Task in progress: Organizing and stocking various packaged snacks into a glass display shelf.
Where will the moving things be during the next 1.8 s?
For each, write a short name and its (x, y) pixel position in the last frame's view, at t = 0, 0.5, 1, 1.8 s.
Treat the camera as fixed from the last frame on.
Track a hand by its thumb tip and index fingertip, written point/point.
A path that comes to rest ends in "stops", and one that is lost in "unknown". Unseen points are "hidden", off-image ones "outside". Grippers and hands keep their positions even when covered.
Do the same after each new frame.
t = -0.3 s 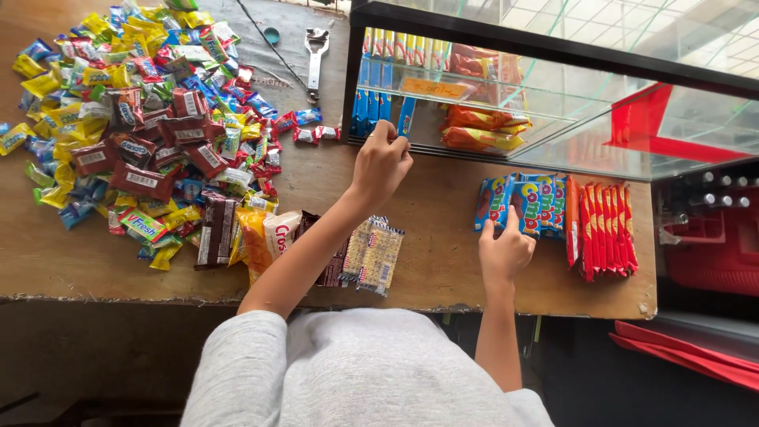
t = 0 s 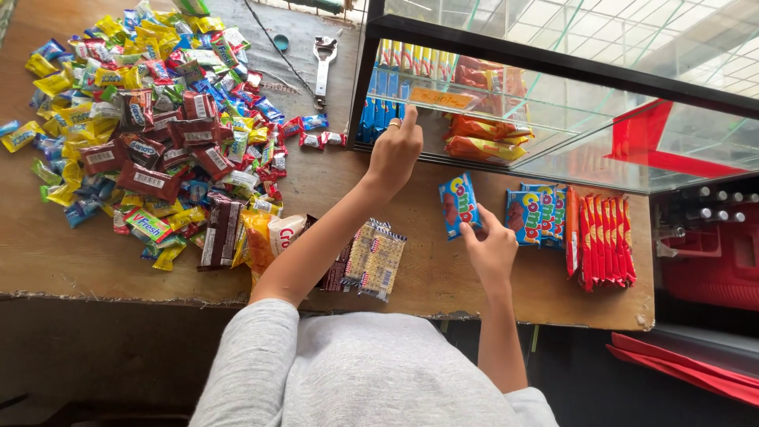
blue Domo snack packet: (459, 205) (439, 147) (414, 119) (403, 86)
left hand: (404, 136)/(406, 138) (407, 127)/(408, 127) (399, 125)/(401, 108) (391, 142)/(419, 112)
right hand: (463, 223)/(481, 203) (441, 172)/(456, 142) (418, 133)/(416, 111) (428, 158)/(435, 134)

